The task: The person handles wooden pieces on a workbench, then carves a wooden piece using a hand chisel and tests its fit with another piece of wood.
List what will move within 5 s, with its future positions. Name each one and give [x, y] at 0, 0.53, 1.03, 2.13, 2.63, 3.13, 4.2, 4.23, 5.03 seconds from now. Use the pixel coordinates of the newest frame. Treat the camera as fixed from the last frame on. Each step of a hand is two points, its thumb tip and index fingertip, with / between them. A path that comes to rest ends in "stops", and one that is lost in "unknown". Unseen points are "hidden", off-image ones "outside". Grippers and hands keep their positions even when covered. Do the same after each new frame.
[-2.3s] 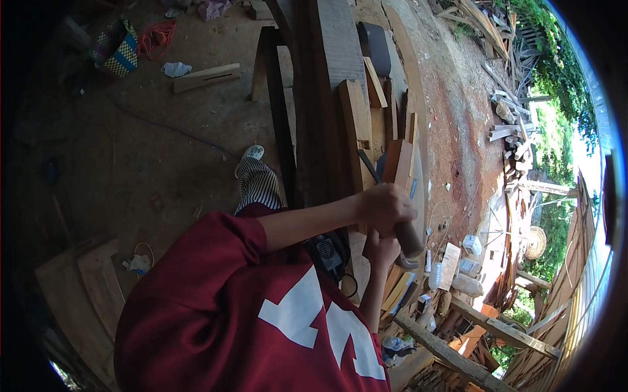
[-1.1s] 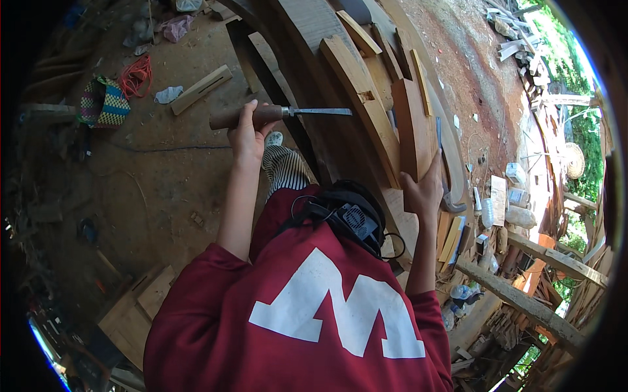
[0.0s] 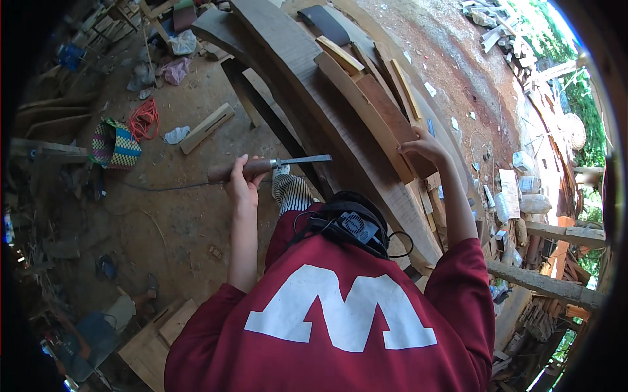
wood-handled chisel: [269, 165] [284, 159] [281, 159] [316, 140] [326, 134] [342, 144] [334, 166] [332, 167] [367, 137]
reddish-brown wooden block: [394, 122] [402, 137] [399, 141] stops
light wooden beam with mortise: [367, 113] [376, 115] [381, 120] [383, 149] stops
left hand: [244, 156]/[246, 157] [258, 149]/[262, 149] [258, 148]/[259, 149] [297, 137]/[281, 123] [306, 135]/[290, 114] [327, 151]/[308, 130] [317, 188]/[308, 164] [316, 189]/[308, 165] [374, 142]/[370, 129]
right hand: [401, 151]/[403, 135] [393, 157]/[393, 137] [366, 157]/[387, 151] [389, 199]/[398, 179] stops

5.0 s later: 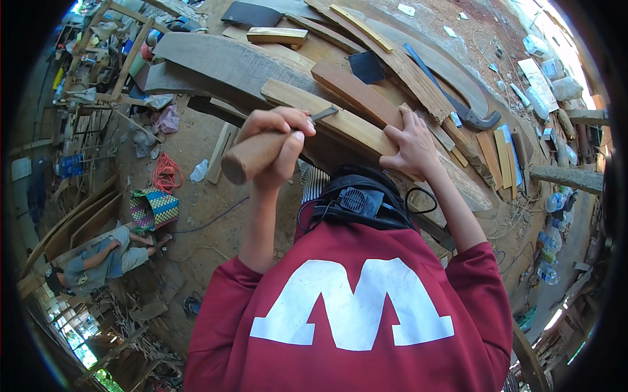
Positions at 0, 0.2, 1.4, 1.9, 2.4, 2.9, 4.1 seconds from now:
wood-handled chisel: [286, 135] [289, 125] [292, 88] [325, 82] [329, 79] [311, 85] [279, 159]
reddish-brown wooden block: [360, 98] [360, 98] [373, 98] [391, 108] outside hidden [373, 111]
left hand: [299, 133]/[283, 126] [302, 118]/[286, 112] [312, 77]/[304, 74] [346, 72]/[342, 62] [348, 69]/[345, 65] [333, 76]/[327, 77] [281, 168]/[265, 162]
right hand: [384, 159]/[390, 134] [383, 158]/[390, 133] [391, 132]/[403, 102] [394, 125]/[410, 108] [443, 36]/outside unknown

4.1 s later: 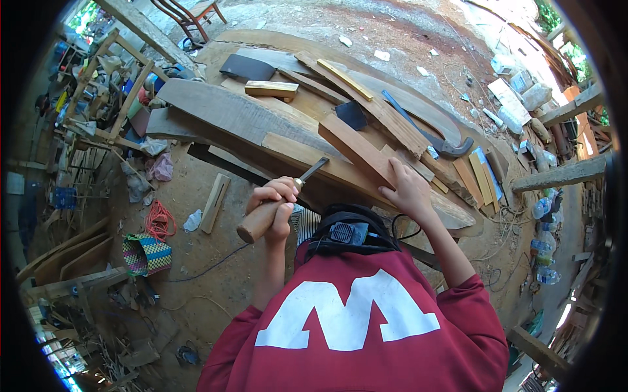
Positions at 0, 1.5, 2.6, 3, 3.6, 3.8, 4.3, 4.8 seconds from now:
wood-handled chisel: [287, 194] [295, 199] [279, 156] [283, 174] [295, 166] [294, 169] [257, 135] [222, 132]
reddish-brown wooden block: [360, 153] [356, 155] [352, 156] [343, 139] [349, 139] [349, 144] [362, 146] [375, 144]
light wooden beam with mortise: [332, 169] [332, 169] [333, 170] [324, 155] [324, 159] [323, 162] [324, 168] [332, 166]
left hand: [289, 203]/[276, 197] [293, 225]/[284, 213] [304, 166]/[311, 152] [304, 167]/[307, 162] [299, 170]/[302, 157] [297, 172]/[300, 160] [275, 148]/[271, 140] [232, 141]/[225, 129]
right hand: [382, 190]/[393, 159] [383, 198]/[391, 165] [385, 192]/[388, 159] [383, 159]/[380, 135] [380, 174]/[385, 150] [376, 181]/[385, 160] [369, 188]/[391, 172] [371, 189]/[398, 177]

